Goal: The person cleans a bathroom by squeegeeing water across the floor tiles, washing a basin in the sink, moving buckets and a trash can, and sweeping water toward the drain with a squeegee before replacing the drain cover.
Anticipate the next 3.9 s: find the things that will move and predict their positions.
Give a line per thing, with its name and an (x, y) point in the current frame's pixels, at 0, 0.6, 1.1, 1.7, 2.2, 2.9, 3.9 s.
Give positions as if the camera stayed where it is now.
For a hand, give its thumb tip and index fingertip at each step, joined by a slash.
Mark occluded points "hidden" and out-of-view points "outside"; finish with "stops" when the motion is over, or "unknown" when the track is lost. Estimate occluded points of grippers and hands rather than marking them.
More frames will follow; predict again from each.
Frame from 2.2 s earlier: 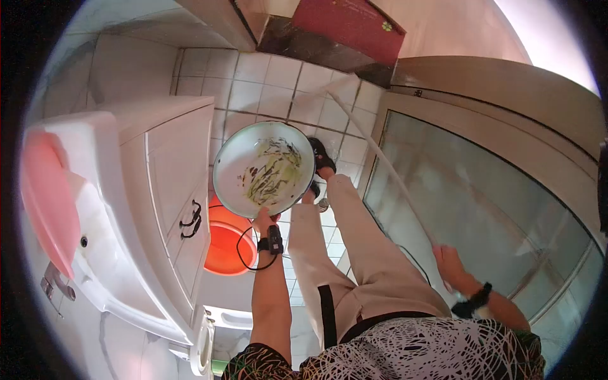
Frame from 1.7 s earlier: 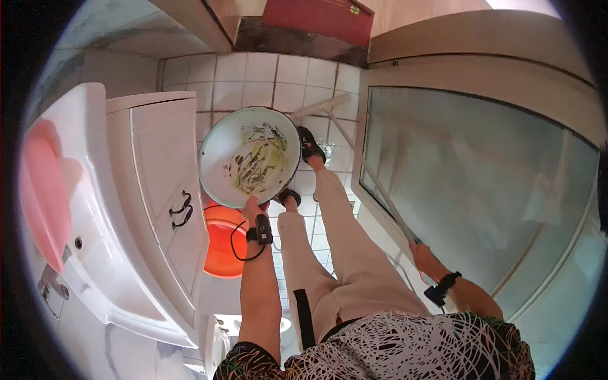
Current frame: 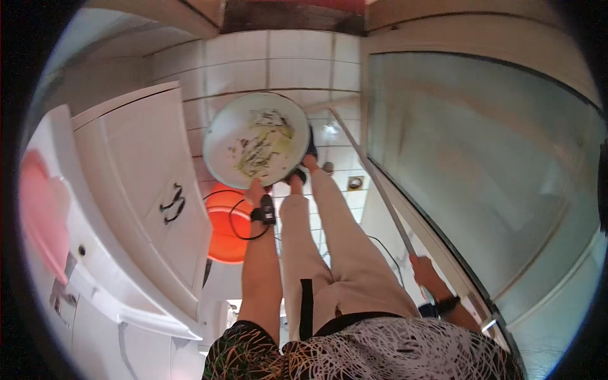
white enamel basin with vegetable scraps: (257, 141) (254, 146) (253, 146) (255, 147) (250, 143) (231, 113) (211, 82)
long-handled floor squeegee: (376, 184) (258, 118) (266, 102) (312, 92) (286, 50) (343, 69) (344, 130)
left hand: (256, 178)/(257, 179) (260, 190)/(255, 189) (264, 190)/(258, 189) (260, 188)/(255, 188) (259, 192)/(254, 190) (233, 154)/(232, 152) (218, 108)/(222, 106)
right hand: (409, 257)/(416, 270) (329, 152)/(340, 154) (330, 115)/(340, 114) (402, 108)/(417, 107) (376, 66)/(398, 73) (430, 114)/(447, 127) (412, 180)/(425, 189)

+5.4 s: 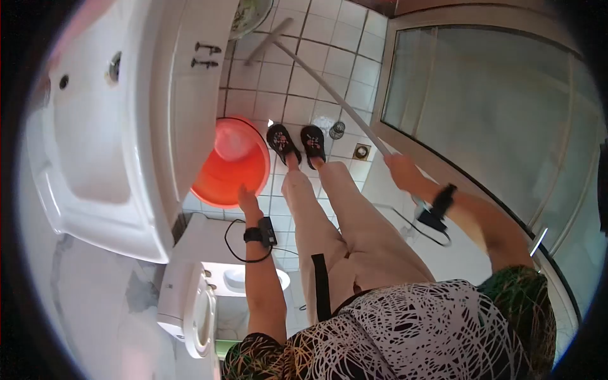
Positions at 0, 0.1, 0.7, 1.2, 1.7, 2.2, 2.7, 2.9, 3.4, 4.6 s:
long-handled floor squeegee: (340, 101) (331, 97) (365, 140) (354, 152) (302, 120) (292, 91) (273, 93) (257, 107) (247, 106) (210, 209)
orange plastic bucket: (231, 163) (231, 163) (230, 147) (232, 201) (230, 216) stops
blue lined trash can holding a plunger: (161, 143) (161, 143) (161, 143) (161, 143) (161, 143) (163, 139) (229, 157) (239, 168) (255, 170) (276, 213)
left hand: (251, 189)/(245, 182) (254, 189)/(247, 181) (261, 187)/(255, 181) (264, 226)/(262, 223) (199, 168)/(201, 160) (181, 137)/(185, 132) (261, 158)/(258, 155) (271, 170)/(266, 169) (286, 176)/(279, 174) (308, 207)/(299, 204)
right hand: (392, 169)/(391, 168) (386, 163)/(384, 161) (412, 202)/(419, 213) (407, 214)/(419, 223) (387, 179)/(399, 190) (387, 153)/(399, 161) (352, 128)/(369, 137) (332, 141)/(350, 149) (305, 122)/(327, 127) (264, 226)/(274, 218)

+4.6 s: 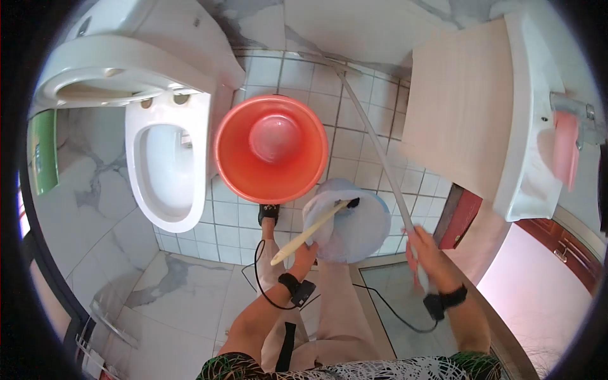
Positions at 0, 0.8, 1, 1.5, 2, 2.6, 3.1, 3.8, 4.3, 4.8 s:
long-handled floor squeegee: (384, 161) (270, 123) (277, 137) (319, 135) (397, 227) (399, 277) (399, 280) (427, 273) (396, 264) (350, 183)
orange plastic bucket: (271, 149) (271, 149) (271, 149) (271, 149) (271, 149) (271, 149) (271, 149) (271, 149) (284, 164) (286, 214)
blue lined trash can holding a plunger: (347, 223) (319, 245) (315, 250) (312, 256) (327, 248) (380, 185) (383, 118) (398, 115) stops
left hand: (315, 243)/(309, 232) (290, 258)/(286, 244) (287, 260)/(285, 246) (283, 262)/(280, 246) (289, 256)/(287, 245) (355, 206)/(350, 199) (377, 139)/(369, 134) (305, 196)/(305, 192) (282, 212)/(278, 207) (276, 259)/(273, 255)
right hand: (411, 232)/(405, 236) (286, 147)/(292, 161) (308, 176)/(316, 191) (356, 185)/(365, 199) (416, 292)/(419, 296) (403, 342)/(405, 342) (412, 344)/(415, 347) (428, 338)/(429, 343) (423, 322)/(421, 331) (392, 258)/(396, 260)

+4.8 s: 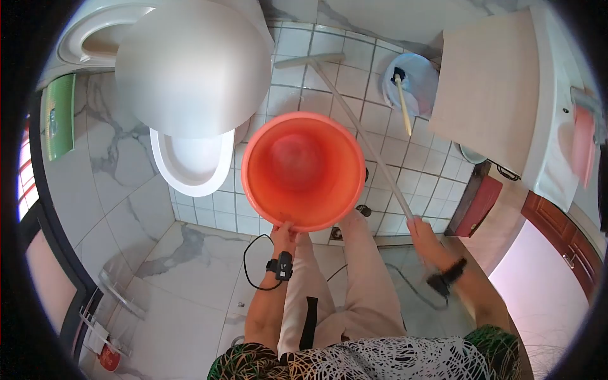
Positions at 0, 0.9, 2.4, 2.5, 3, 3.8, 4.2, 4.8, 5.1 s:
long-handled floor squeegee: (369, 144) (398, 218) (382, 235) (360, 243) (288, 191) (288, 276) (214, 309) (119, 236) (108, 198)
orange plastic bucket: (303, 171) (322, 123) (349, 65) stops
left hand: (290, 221)/(287, 217) (301, 176)/(299, 173) (400, 286)/(398, 285) (372, 299)/(374, 291) (283, 242)/(296, 249) (308, 322)/(321, 323) (244, 344)/(256, 348) (129, 281)/(137, 285) (113, 247)/(123, 252)
right hand: (409, 224)/(413, 227) (425, 273)/(431, 274) (398, 260)/(399, 247) (373, 257)/(371, 250) (299, 183)/(299, 182) (310, 280)/(311, 273) (241, 303)/(243, 298) (146, 237)/(151, 236) (134, 204)/(136, 198)

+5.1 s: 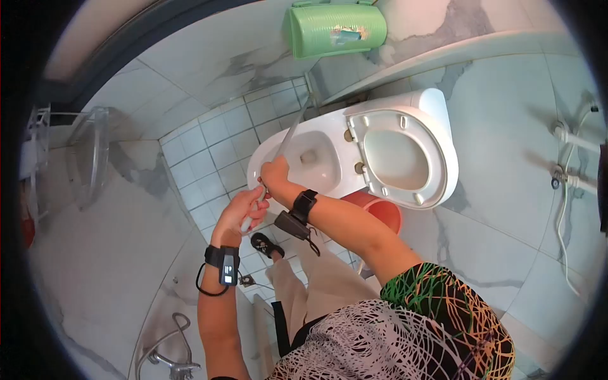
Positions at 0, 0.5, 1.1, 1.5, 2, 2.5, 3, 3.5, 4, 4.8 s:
long-handled floor squeegee: (284, 144) (275, 132) (220, 173) (273, 144) (217, 184) (223, 261) (214, 231) (194, 238) (228, 284) (255, 275)
left hand: (262, 185)/(268, 202) (249, 164)/(256, 172) (210, 236)/(222, 240) (258, 169)/(265, 179) (200, 235)/(209, 241) (240, 316)/(248, 315) (229, 283)/(241, 282) (212, 284)/(222, 281) (258, 326)/(264, 326) (275, 317)/(284, 317)
right hand: (268, 165)/(271, 163) (259, 152)/(264, 150) (214, 215)/(224, 204) (266, 155)/(270, 155) (210, 217)/(224, 203) (240, 288)/(240, 270) (231, 250)/(229, 235) (214, 251)/(210, 234) (251, 302)/(244, 287) (272, 278)/(271, 270)

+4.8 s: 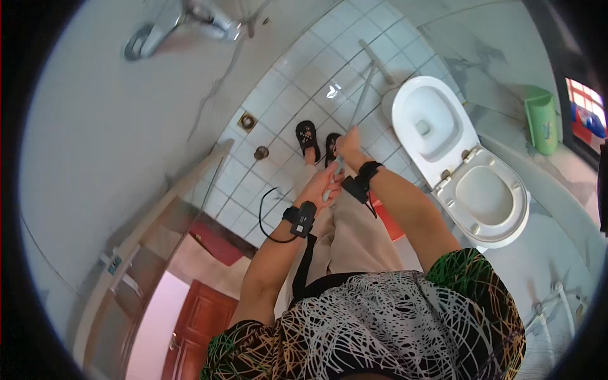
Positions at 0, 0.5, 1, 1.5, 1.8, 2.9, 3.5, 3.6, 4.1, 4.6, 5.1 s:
long-handled floor squeegee: (356, 116) (294, 169) (355, 193) (333, 187) (298, 184) (296, 189) (288, 204) (284, 202) (263, 204) (310, 244) (265, 213)
left hand: (331, 164)/(338, 176) (272, 231)/(280, 239) (337, 231)/(335, 240) (312, 214)/(313, 221) (269, 229)/(273, 236) (271, 242)/(279, 245) (253, 228)/(258, 233) (242, 231)/(247, 232) (230, 257)/(234, 246) (281, 258)/(287, 257) (228, 249)/(232, 248)
right hand: (335, 139)/(342, 134) (274, 202)/(291, 186) (334, 198)/(337, 196) (305, 197)/(309, 194) (260, 185)/(267, 184) (267, 205)/(283, 195) (271, 202)/(276, 202) (261, 201)/(265, 200) (240, 207)/(251, 199) (293, 238)/(292, 239) (242, 209)/(248, 204)

